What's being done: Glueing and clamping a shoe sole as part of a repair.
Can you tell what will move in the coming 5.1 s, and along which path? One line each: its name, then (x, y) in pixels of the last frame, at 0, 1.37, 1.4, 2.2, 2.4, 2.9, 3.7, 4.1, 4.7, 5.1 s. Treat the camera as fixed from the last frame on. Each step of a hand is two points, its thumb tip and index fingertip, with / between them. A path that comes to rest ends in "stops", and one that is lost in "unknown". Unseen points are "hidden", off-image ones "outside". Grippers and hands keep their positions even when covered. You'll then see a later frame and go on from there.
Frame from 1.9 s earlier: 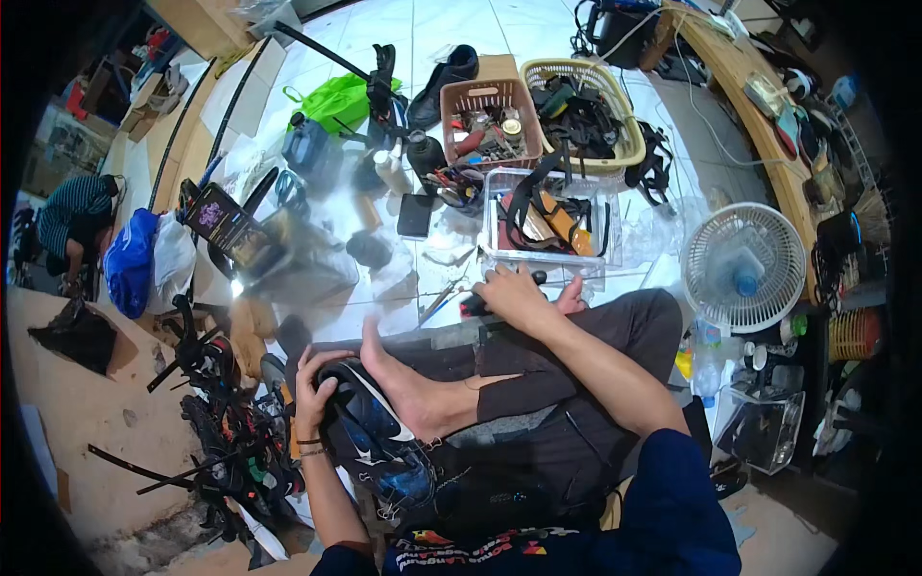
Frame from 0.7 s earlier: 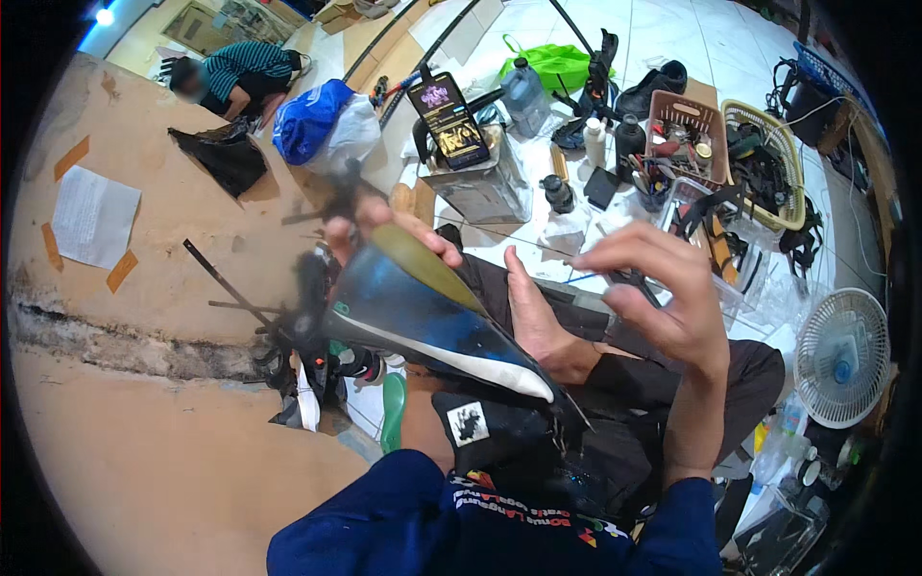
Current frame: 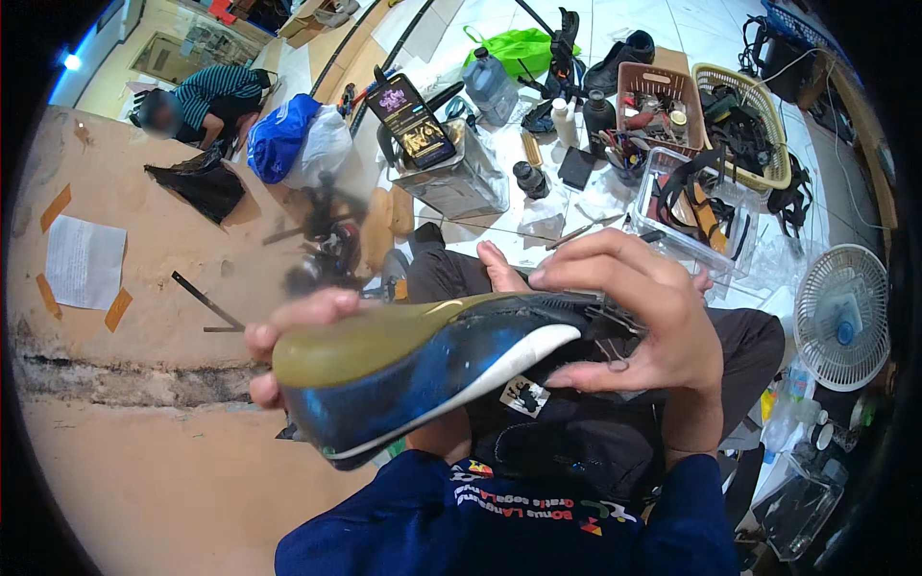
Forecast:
blue and black sneaker with olive sole: (432, 367) (496, 367) (493, 368) (510, 371) (516, 392) (545, 408) (537, 350) (484, 333) (434, 326) (438, 324)
black spring clamp with red tips: hidden hidden hidden (609, 249) (609, 249) (609, 249) (609, 249) (616, 255) (623, 250) (608, 269)
left hand: (267, 400)/(239, 357) (451, 340)/(508, 274) (467, 345)/(520, 275) (509, 386)/(515, 280) (509, 386)/(537, 303) (564, 383)/(586, 352) (510, 347)/(523, 349) (460, 353)/(476, 347) (415, 319)/(461, 316) (420, 317)/(467, 317)
right hand: (556, 368)/(553, 277) (554, 351)/(543, 307) (551, 352)/(540, 309) (541, 368)/(527, 355) (541, 379)/(548, 367) (594, 381)/(597, 365) (640, 269)/(657, 227) (640, 258)/(649, 239) (660, 253)/(658, 233) (626, 291)/(607, 281)

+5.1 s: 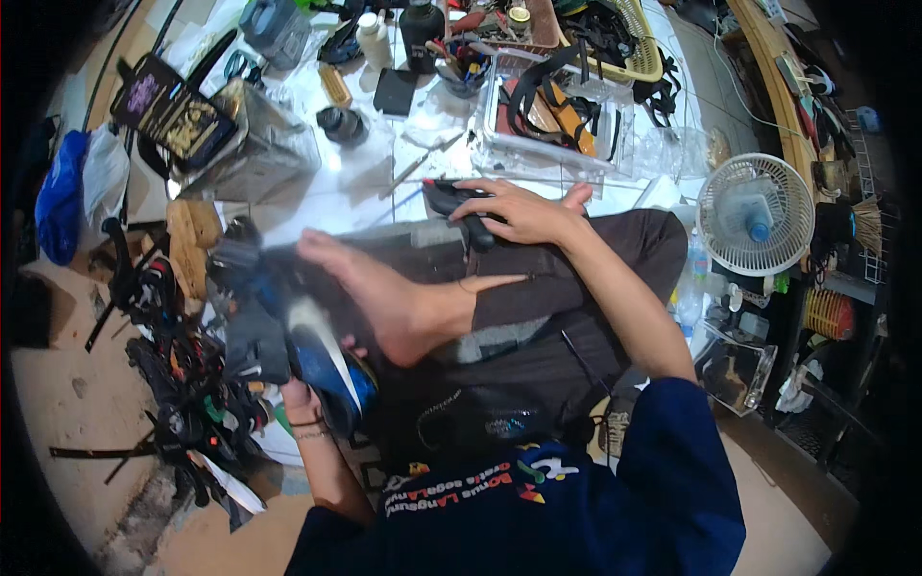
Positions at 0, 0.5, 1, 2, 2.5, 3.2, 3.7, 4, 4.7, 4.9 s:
blue and black sneaker with olive sole: (295, 338) (307, 332) (367, 310) (347, 319) (469, 313) (553, 332) (558, 339) (553, 342) (548, 379) (526, 402)
black spring clamp with red tips: (464, 204) (519, 185) (494, 243) (405, 187) (707, 339) (593, 504) (596, 478) (591, 512) (607, 524) outside
left hand: (273, 342)/(320, 313) (311, 352)/(312, 315) (372, 348)/(365, 319) (365, 380)/(349, 339) (457, 382)/(420, 311) (529, 383)/(501, 308) (545, 389)/(505, 327) (551, 391)/(506, 320) (538, 430)/(497, 316) (495, 401)/(489, 301)
right hand: (490, 221)/(465, 216) (592, 222)/(539, 124) (514, 262)/(513, 203) (406, 219)/(400, 178) (796, 418)/(798, 206) (649, 534)/(717, 473) (644, 513)/(684, 462) (636, 511)/(688, 506) (718, 500)/(820, 441) unknown

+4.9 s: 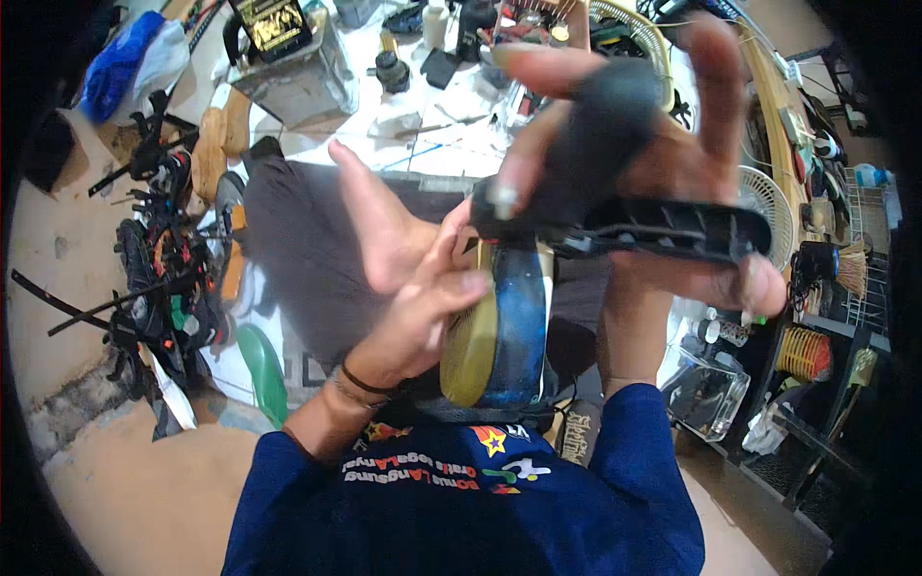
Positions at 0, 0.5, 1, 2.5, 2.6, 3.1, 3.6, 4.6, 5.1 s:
blue and black sneaker with olive sole: (504, 310) (412, 115) (345, 80) (362, 169) (368, 170) (396, 222) (483, 284) (418, 294) (409, 298)
black spring clamp with red tips: (591, 202) (247, 4) (110, 141) (235, 327) (240, 327) (498, 314) hidden hidden hidden
left hand: (478, 279)/(488, 215) (347, 97)/(404, 22) (295, 123)/outside (265, 221)/(399, 90) (281, 163)/(408, 72) (360, 159)/(389, 60) (445, 264)/(371, 205) (388, 235)/(407, 187) (410, 187)/(428, 136)
right hand: (780, 335)/outside (513, 290)/(612, 107) (426, 164)/(435, 35) (432, 262)/(570, 64) (448, 279)/(588, 76) (504, 201)/(522, 38) (603, 364)/(603, 191) (468, 201)/(445, 177) (464, 211)/(440, 186)

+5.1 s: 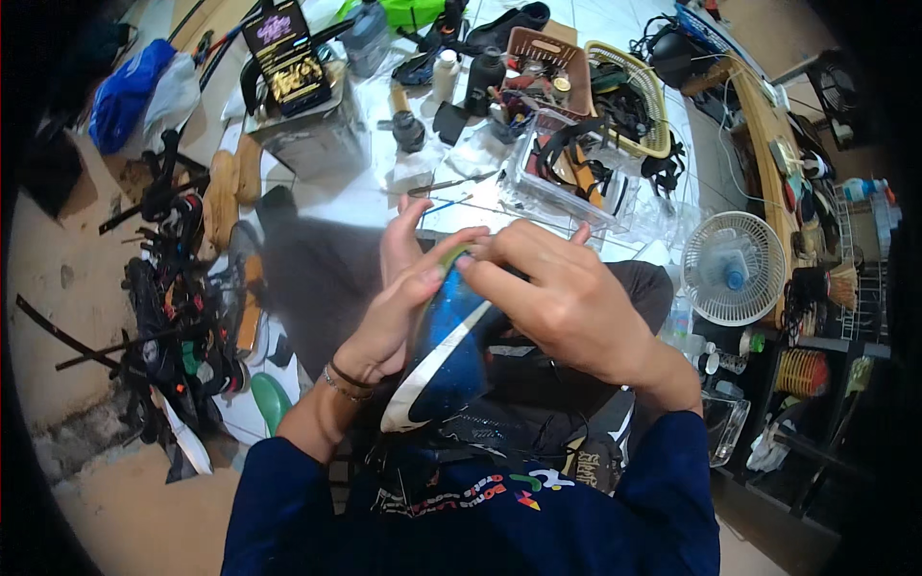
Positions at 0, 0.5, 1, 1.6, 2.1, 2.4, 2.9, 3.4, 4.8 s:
blue and black sneaker with olive sole: (439, 367) (426, 357) (388, 345) (387, 334) (395, 321) (412, 329) (414, 331) (382, 345) (382, 345)
black spring clamp with red tips: hidden (506, 379) (456, 359) (454, 348) (467, 366) (471, 343) (467, 349) (441, 360) (441, 360)
left hand: (439, 267)/(446, 208) (411, 250)/(444, 224) (365, 244)/(416, 239) (401, 291)/(403, 231) (406, 286)/(411, 237) (426, 272)/(383, 191) (421, 278)/(429, 219) (316, 306)/(295, 274) (130, 350)/(130, 343)
right hand: (492, 292)/(472, 272) (465, 263)/(432, 230) (469, 316)/(458, 300) (462, 260)/(459, 248) (537, 175)/(535, 182) (562, 167)/(559, 171) (569, 173)/(567, 177) (566, 181)/(566, 184) (570, 179)/(566, 185)

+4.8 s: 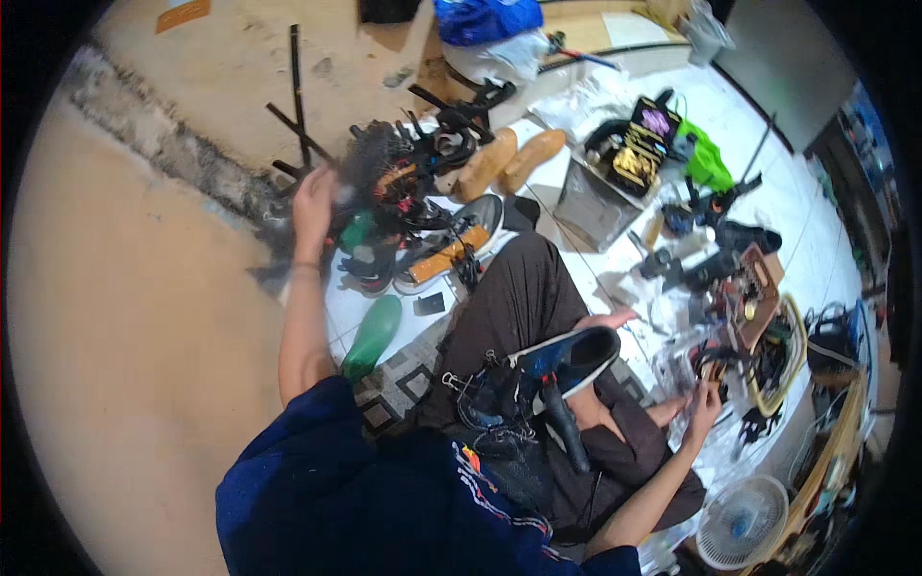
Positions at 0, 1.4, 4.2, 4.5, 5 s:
left hand: (326, 174)/(327, 169) (433, 81)/(438, 90) (522, 321)/(518, 314) stops
right hand: (703, 382)/(696, 383) (701, 381)/(694, 385) (802, 533)/(814, 519) (790, 525)/(801, 516) (777, 483)/(785, 482)

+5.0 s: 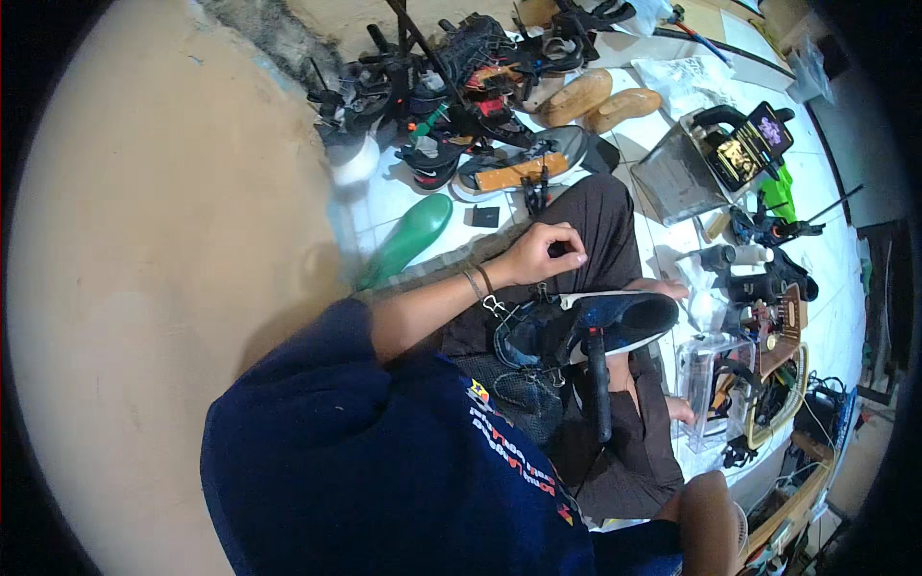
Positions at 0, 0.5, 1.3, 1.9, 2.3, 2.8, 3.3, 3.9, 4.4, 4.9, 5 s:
long black bar clamp: (386, 79) (386, 79) (380, 53) (333, 4) outside hidden (784, 471) (774, 510) (768, 447) (762, 423) (759, 421)
black shoe edged with binder clips: (464, 50) (464, 50) (456, 52) outside outside hidden (801, 454) (756, 469) (754, 436) (759, 407) (755, 405)
black binder clip: hidden hidden hidden hidden hidden hidden (767, 445) (715, 429) (728, 422) (705, 421) (717, 394)
left hand: (585, 260)/(578, 260) (523, 152)/(519, 156) (379, 22)/(377, 32) outside outside unknown
right hand: (754, 517)/(759, 519) (721, 492)/(720, 493) (693, 437)/(686, 435) (699, 440)/(691, 436) (698, 440)/(690, 435) (700, 437)/(693, 433) (734, 468)/(724, 442) (717, 446)/(696, 433) (737, 436)/(716, 434) (729, 425)/(723, 406) (746, 396)/(727, 382)

